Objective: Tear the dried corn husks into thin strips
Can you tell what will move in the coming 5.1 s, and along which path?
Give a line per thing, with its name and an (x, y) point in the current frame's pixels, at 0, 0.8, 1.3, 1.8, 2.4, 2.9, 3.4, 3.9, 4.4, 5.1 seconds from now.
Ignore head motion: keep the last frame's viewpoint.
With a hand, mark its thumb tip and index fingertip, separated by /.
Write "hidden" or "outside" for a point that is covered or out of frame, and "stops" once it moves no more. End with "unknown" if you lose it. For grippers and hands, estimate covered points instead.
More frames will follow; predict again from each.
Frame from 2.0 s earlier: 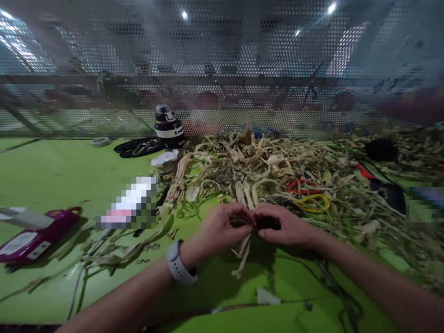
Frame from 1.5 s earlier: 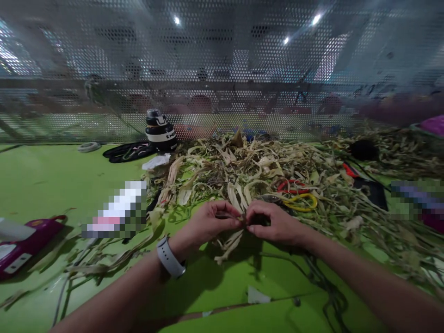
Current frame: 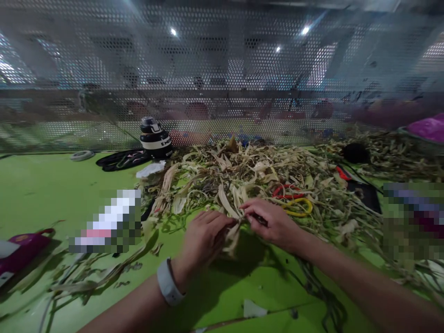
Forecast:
dried corn husk piece: (235, 225) (239, 230) (239, 236) (243, 247) (245, 250) (243, 247) (243, 251) (244, 248) (240, 245) (242, 241)
left hand: (231, 229)/(236, 226) (235, 220)/(235, 225) (238, 225)/(236, 234) (250, 246)/(243, 240) (246, 246)/(244, 244) (244, 240)/(240, 239) (247, 247)/(245, 246) (245, 243)/(242, 241) (245, 238)/(239, 239) (243, 233)/(238, 235)
right hand: (251, 218)/(244, 219) (255, 223)/(253, 225) (255, 229)/(256, 232) (253, 234)/(248, 236) (254, 243)/(239, 229) (244, 235)/(244, 232) (245, 237)/(246, 235) (250, 235)/(243, 230) (252, 239)/(245, 240) (252, 237)/(248, 240)

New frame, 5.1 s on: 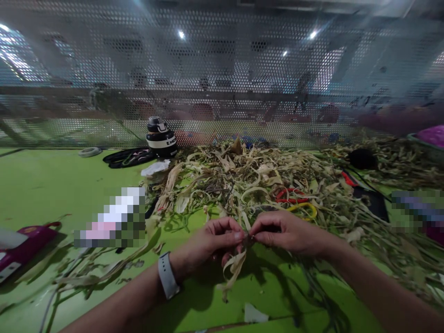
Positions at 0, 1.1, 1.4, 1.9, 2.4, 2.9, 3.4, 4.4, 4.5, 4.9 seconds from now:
dried corn husk piece: (245, 244) (252, 256) (249, 254) (245, 252) (243, 247) (239, 243) (246, 242) (248, 244) (249, 241) (250, 238)
left hand: (245, 236)/(241, 237) (249, 258)/(249, 252) (244, 247)/(248, 247) (245, 252)/(255, 241) (241, 246)/(252, 231) (239, 246)/(247, 235) (244, 227)/(244, 220) (241, 234)/(245, 229) (241, 234)/(243, 228) (241, 237)/(241, 235)
right hand: (255, 241)/(250, 243) (260, 251)/(251, 243) (261, 247)/(249, 239) (250, 243)/(239, 242) (247, 240)/(245, 238) (248, 234)/(248, 235) (246, 227)/(248, 231) (246, 223)/(248, 228) (246, 221)/(247, 226) (253, 224)/(249, 225)

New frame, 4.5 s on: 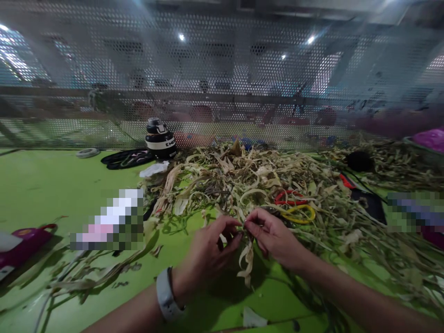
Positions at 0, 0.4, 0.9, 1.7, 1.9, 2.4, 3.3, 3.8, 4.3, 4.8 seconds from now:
dried corn husk piece: (248, 243) (249, 241) (248, 238) (251, 246) (251, 246) (248, 256) (241, 254) (235, 260) (240, 228) (254, 252)
left hand: (240, 237)/(242, 230) (240, 240)/(239, 237) (239, 241)/(247, 242) (239, 251)/(249, 248) (239, 252)/(250, 250) (244, 250)/(258, 248) (249, 254)/(253, 254) (254, 254)/(255, 236) (240, 236)/(244, 234) (237, 255)/(246, 256)
right hand: (245, 224)/(246, 228) (252, 227)/(248, 227) (252, 225)/(250, 225) (250, 225)/(247, 226) (248, 227)/(245, 229) (257, 243)/(246, 239) (252, 241)/(244, 241) (252, 254)/(239, 251) (255, 229)/(253, 231) (242, 237)/(245, 242)

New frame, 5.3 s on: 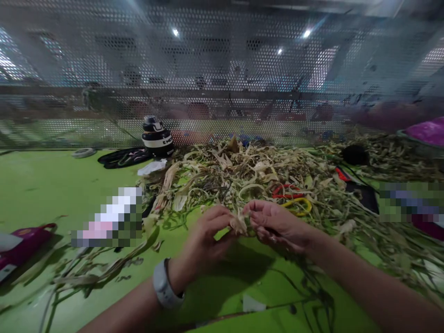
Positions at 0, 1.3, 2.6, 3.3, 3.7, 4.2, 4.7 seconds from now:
dried corn husk piece: (239, 225) (233, 214) (232, 203) (219, 219) (232, 219) (242, 221) (236, 221)
left hand: (237, 231)/(242, 231) (234, 220)/(232, 230) (240, 220)/(230, 214) (222, 216)/(227, 219) (222, 203)/(226, 198) (233, 217)/(236, 207) (234, 224)/(235, 227)
right hand: (249, 214)/(248, 217) (251, 211)/(256, 220) (252, 267)/(253, 272) (244, 226)/(238, 208) (246, 216)/(252, 227) (246, 209)/(246, 213) (245, 212)/(245, 216)

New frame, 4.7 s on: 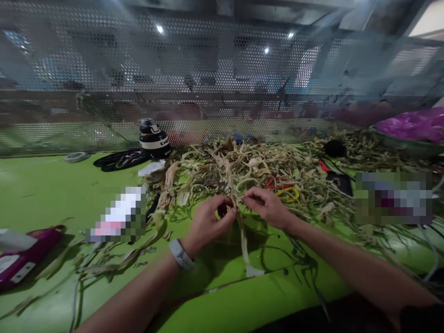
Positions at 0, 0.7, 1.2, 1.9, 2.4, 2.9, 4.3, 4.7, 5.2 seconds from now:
dried corn husk piece: (237, 208) (235, 204) (229, 189) (220, 189) (237, 188) (247, 199) (225, 183) (228, 182) (234, 192)
left hand: (236, 210)/(237, 213) (234, 199)/(234, 201) (238, 175)/(232, 185) (232, 178)/(231, 185) (222, 191)/(221, 192) (251, 203)/(252, 211) (232, 178)/(234, 180) (235, 180)/(238, 179) (239, 183)/(242, 184)
right hand: (244, 201)/(244, 205) (245, 194)/(245, 197) (241, 186)/(240, 189) (248, 170)/(250, 174) (257, 166)/(264, 170) (246, 176)/(252, 181) (240, 192)/(230, 186) (237, 197)/(226, 194) (242, 199)/(233, 196)

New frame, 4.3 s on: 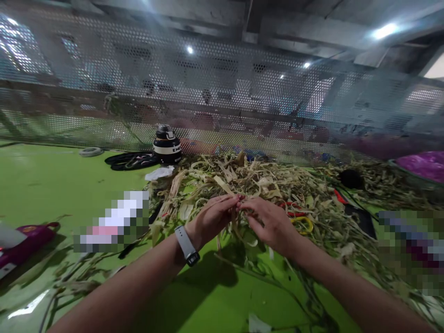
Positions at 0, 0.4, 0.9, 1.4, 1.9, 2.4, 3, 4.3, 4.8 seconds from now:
dried corn husk piece: (234, 203) (237, 203) (243, 216) (246, 207) (238, 211) (239, 212) (250, 207) (246, 223) (245, 210)
left hand: (244, 200)/(244, 201) (246, 202)/(249, 201) (250, 207)/(253, 208) (249, 204)/(250, 200) (250, 213)/(248, 212) (257, 232)/(256, 231) (247, 215)/(245, 214) (241, 213)/(241, 213) (242, 216)/(246, 201)
right hand: (249, 216)/(240, 208) (246, 222)/(234, 217) (252, 226)/(242, 221) (251, 204)/(254, 207) (249, 218)/(248, 217) (248, 208)/(244, 206) (259, 196)/(261, 194) (252, 222)/(242, 221) (252, 209)/(249, 212)

